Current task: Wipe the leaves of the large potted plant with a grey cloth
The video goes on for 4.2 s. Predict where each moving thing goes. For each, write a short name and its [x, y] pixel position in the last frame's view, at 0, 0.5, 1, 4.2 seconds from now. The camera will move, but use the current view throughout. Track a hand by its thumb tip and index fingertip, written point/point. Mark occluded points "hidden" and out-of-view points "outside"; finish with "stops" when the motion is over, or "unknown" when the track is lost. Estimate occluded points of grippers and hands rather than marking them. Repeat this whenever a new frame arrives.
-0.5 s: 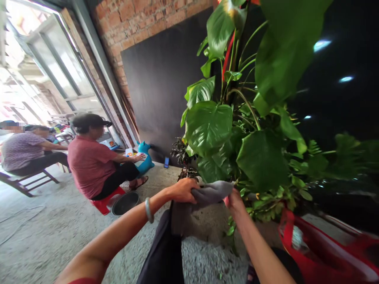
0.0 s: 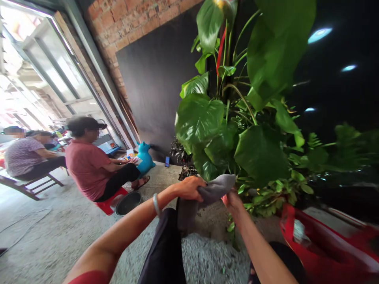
grey and yellow cloth: [203, 196] [205, 175] [213, 179] [208, 195]
left hand: [201, 199]/[202, 195] [206, 177]/[202, 174] [209, 184]/[209, 183] [212, 191]/[210, 188]
right hand: [221, 178]/[218, 179] [225, 182]/[226, 180] [222, 174]/[220, 175] [226, 184]/[227, 185]

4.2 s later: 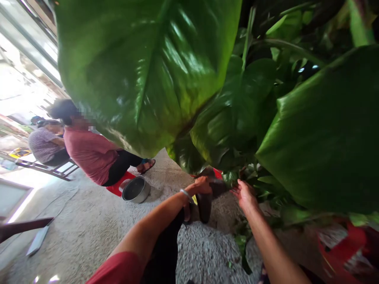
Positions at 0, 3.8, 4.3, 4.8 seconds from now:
grey and yellow cloth: [210, 194] [207, 190] [202, 184] [235, 164]
left hand: [216, 189]/[213, 184] [190, 195]/[200, 190] [195, 188]/[200, 183] [216, 175]/[225, 165]
right hand: [237, 179]/[238, 180] [228, 170]/[223, 173] [220, 174]/[218, 174] [222, 176]/[221, 176]

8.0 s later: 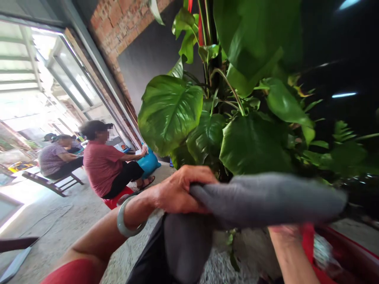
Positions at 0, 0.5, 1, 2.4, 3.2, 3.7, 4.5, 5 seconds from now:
grey and yellow cloth: [234, 205] [237, 163] [255, 177] [199, 192] [200, 214] [205, 212] [179, 195] [187, 205]
left hand: [219, 203]/[222, 194] [223, 169]/[231, 162] [231, 181]/[243, 176] [195, 186]/[201, 185] [197, 216]/[200, 210] [204, 219]/[201, 210] [168, 210]/[175, 212] [167, 191]/[172, 194]

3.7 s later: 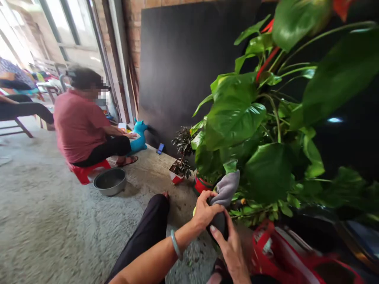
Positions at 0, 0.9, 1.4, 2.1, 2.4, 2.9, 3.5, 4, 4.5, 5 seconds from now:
grey and yellow cloth: [221, 204] [205, 185] [205, 195] [228, 157] [208, 192] [206, 205] [204, 187] [200, 190] [202, 203] [213, 197]
left hand: [223, 209]/[218, 201] [203, 196]/[203, 198] [183, 178]/[184, 182] [195, 178]/[200, 168] [195, 182]/[200, 173] [191, 180]/[194, 167] [177, 166]/[184, 155] [179, 169]/[187, 160] [191, 173]/[191, 173] [202, 199]/[210, 196]
right hand: [211, 224]/[218, 207] [205, 192]/[216, 187] [209, 191]/[214, 185] [222, 167]/[233, 166] [209, 190]/[216, 187] [211, 201]/[215, 201] [209, 181]/[214, 180] [203, 181]/[208, 182] [207, 201]/[210, 201] [216, 194]/[224, 189]

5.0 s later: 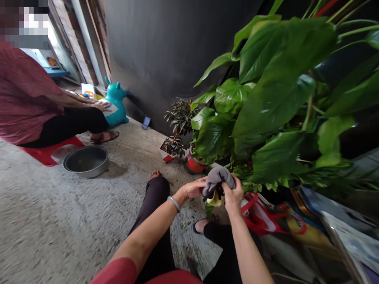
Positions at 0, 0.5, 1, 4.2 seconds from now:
grey and yellow cloth: [217, 183] [218, 178] [211, 184] [230, 173]
left hand: [208, 186]/[214, 182] [200, 169]/[206, 172] [197, 177]/[201, 176] [198, 148]/[205, 151]
right hand: [223, 181]/[228, 174] [219, 183]/[231, 176] [225, 187]/[222, 182] [243, 175]/[242, 173]

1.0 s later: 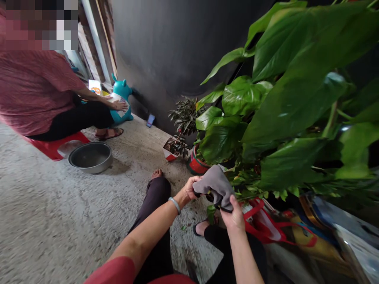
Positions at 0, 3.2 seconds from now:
grey and yellow cloth: [214, 188] [236, 178]
left hand: [201, 180]/[204, 179] [203, 149]/[209, 152]
right hand: [229, 193]/[226, 186] [251, 181]/[249, 179]

